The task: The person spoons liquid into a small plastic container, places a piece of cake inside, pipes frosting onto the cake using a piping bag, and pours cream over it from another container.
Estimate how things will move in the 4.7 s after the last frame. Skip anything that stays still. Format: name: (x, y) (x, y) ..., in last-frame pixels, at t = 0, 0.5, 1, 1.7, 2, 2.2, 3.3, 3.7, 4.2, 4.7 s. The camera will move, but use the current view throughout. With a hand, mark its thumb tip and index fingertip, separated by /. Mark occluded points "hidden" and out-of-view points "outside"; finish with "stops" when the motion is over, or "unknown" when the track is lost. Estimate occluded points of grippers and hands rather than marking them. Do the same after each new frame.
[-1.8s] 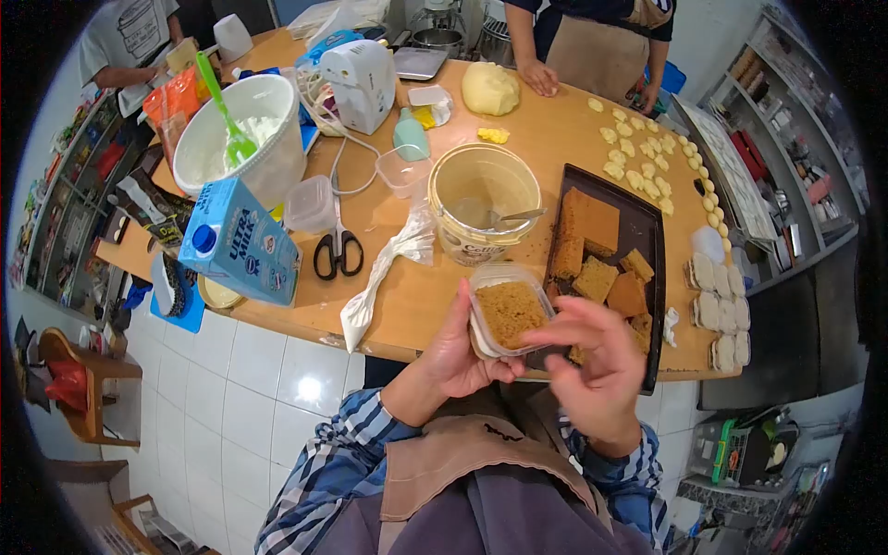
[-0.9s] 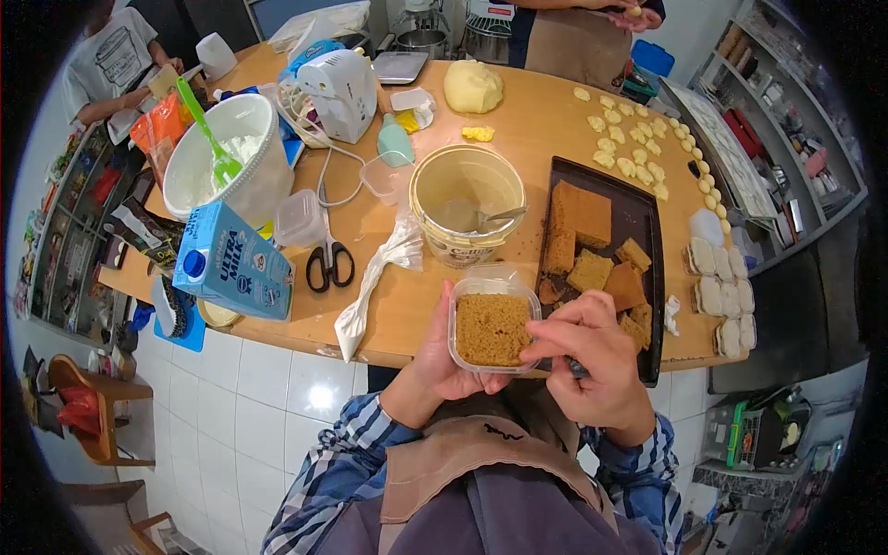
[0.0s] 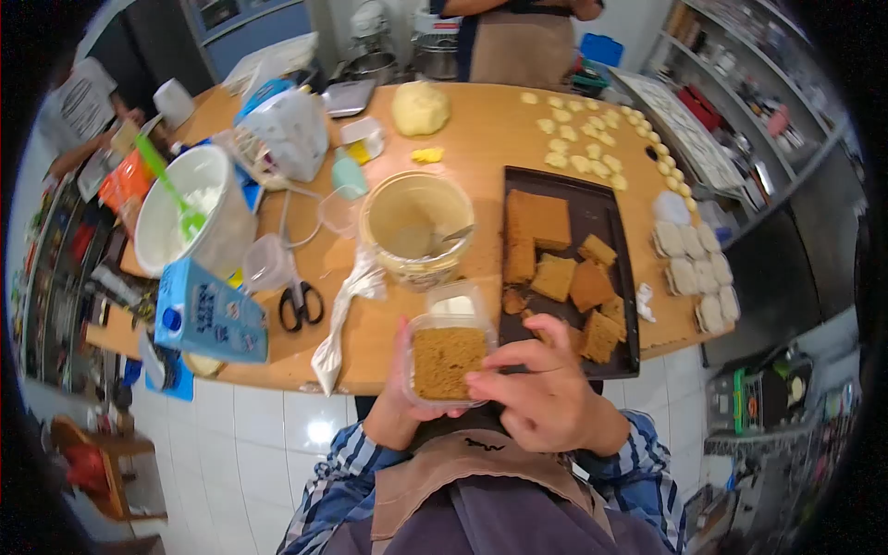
clear plastic container with brown cake: (448, 361) (458, 360) (467, 364) (476, 371) (442, 375) (398, 371) (385, 367) (397, 375) (399, 394) (411, 374)
left hand: (387, 317)/(473, 324) (394, 318)/(476, 318) (393, 330)/(481, 324) (415, 341)/(489, 327) (366, 349)/(447, 332) (333, 354)/(399, 333) (329, 357)/(393, 342) (338, 364)/(413, 350) (334, 377)/(425, 362) (346, 362)/(424, 343)
right hand: (520, 395)/(479, 379) (504, 406)/(459, 385) (550, 370)/(534, 326) (530, 373)/(512, 328) (561, 351)/(575, 296) (549, 320)/(579, 268) (529, 354)/(562, 306) (526, 400)/(547, 355) (520, 404)/(541, 363) (526, 363)/(539, 347)

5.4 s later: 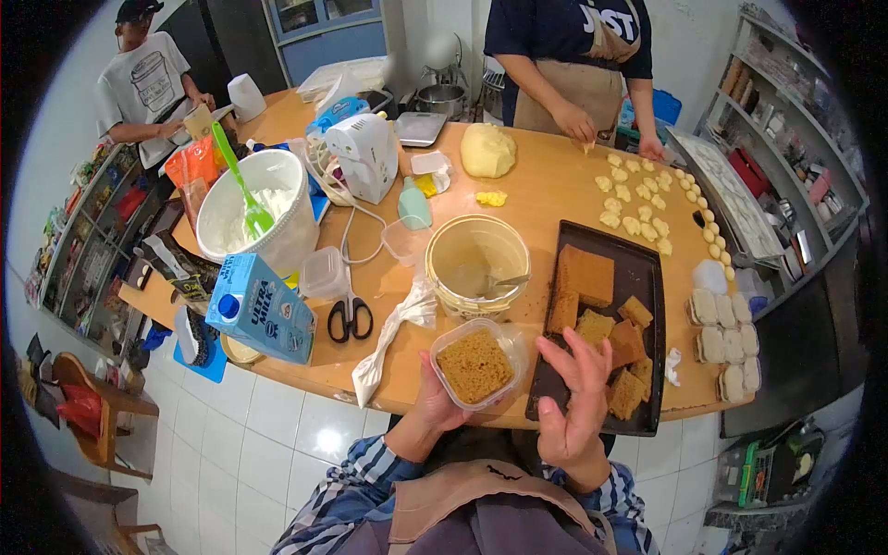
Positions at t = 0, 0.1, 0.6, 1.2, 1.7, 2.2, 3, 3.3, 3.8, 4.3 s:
clear plastic container with brown cake: (475, 365) (478, 365) (479, 369) (423, 381) (426, 382) (423, 384) stops
left hand: (405, 346)/(481, 332) (410, 348)/(484, 335) (423, 348)/(495, 335) (372, 360)/(443, 356) (374, 360)/(449, 360) (365, 362)/(448, 363) stops
right hand: (545, 398)/(574, 340) (529, 399)/(551, 336) (507, 404)/(516, 342) (670, 328)/(662, 308) (659, 265)/(645, 251) (618, 233)/(603, 227) (634, 254)/(621, 247) (606, 294)/(614, 283) (559, 304)/(587, 287) (570, 301)/(593, 291)

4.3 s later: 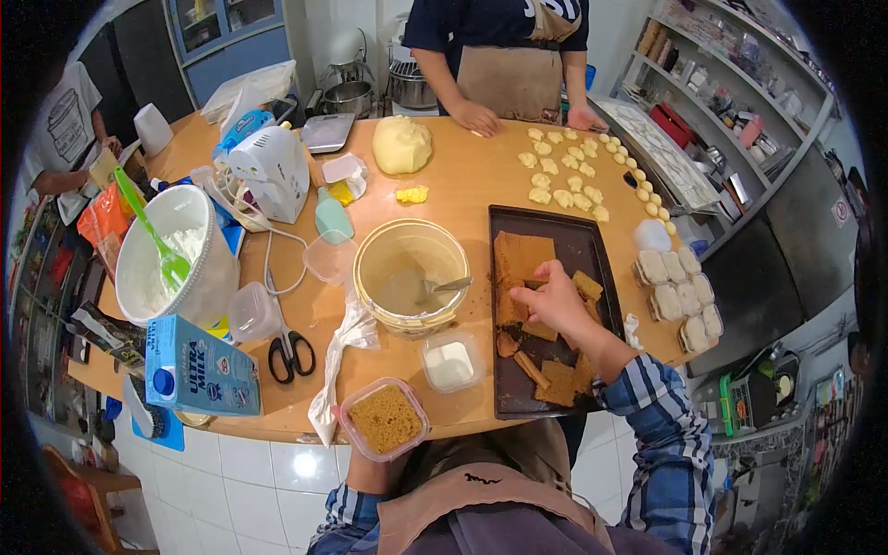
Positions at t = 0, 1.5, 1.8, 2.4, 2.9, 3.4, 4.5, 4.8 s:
small oblong piece of brown cake: (587, 286) (599, 260) (599, 262) (590, 262) (583, 271) (587, 274) (583, 282) (583, 282)
left hand: (321, 409)/(396, 387) (325, 400)/(401, 380) (317, 406)/(397, 386) (318, 405)/(397, 383) (327, 403)/(399, 379) (317, 405)/(400, 386) (337, 434)/(408, 375) (342, 415)/(406, 366)
right hand: (516, 292)/(537, 276) (610, 277)/(611, 267) (613, 277)/(613, 273) (606, 279)/(606, 266) (593, 279)/(595, 262) (606, 280)/(607, 267) (590, 392)/(602, 367) (615, 380)/(621, 372)

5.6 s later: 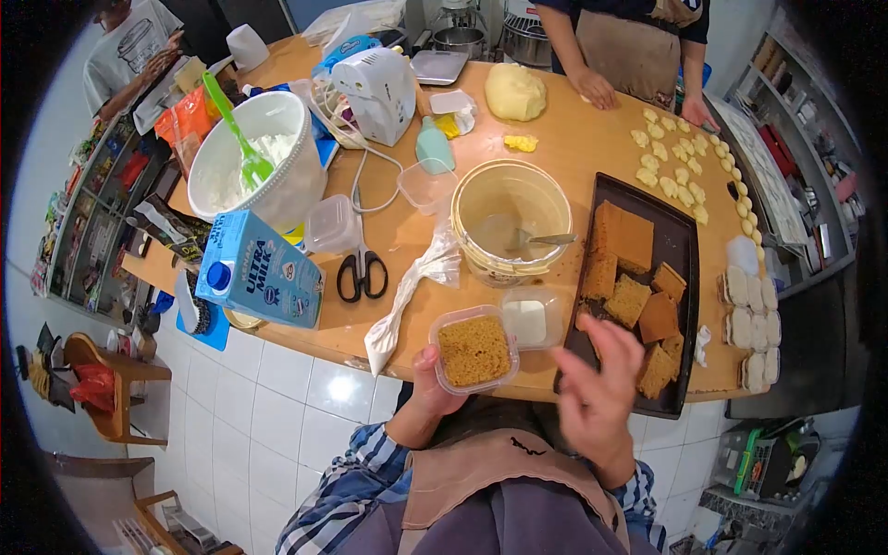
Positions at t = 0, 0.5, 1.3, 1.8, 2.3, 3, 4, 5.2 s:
clear plastic container with brown cake: (473, 350) (482, 360) (466, 345) (458, 337) (448, 329) (454, 333) (510, 375) (512, 373)
clear plastic container with white cream: (530, 319) (530, 319) (530, 319) (530, 319) (530, 319) (527, 326) (519, 334) (509, 332)
right hand: (571, 385)/(561, 352) (501, 418)/(487, 362) (519, 409)/(509, 373) (578, 263)/(577, 241) (571, 218)/(566, 215) (558, 327)/(556, 321) (568, 343)/(575, 329) (558, 341)/(565, 329)

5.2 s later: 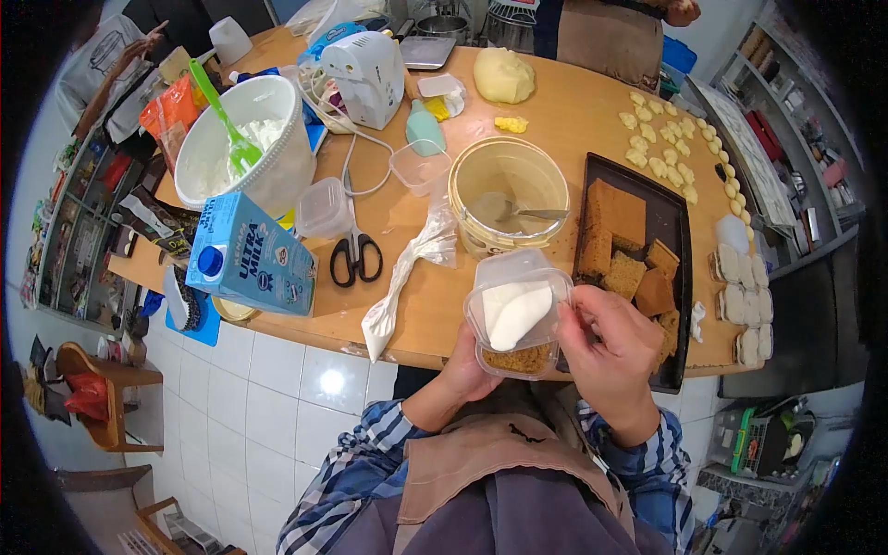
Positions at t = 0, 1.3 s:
clear plastic container with white cream: (519, 302) (550, 280)
left hand: (469, 304)/(521, 292) (448, 316)/(510, 309)
right hand: (567, 311)/(575, 297) (591, 291)/(600, 277)

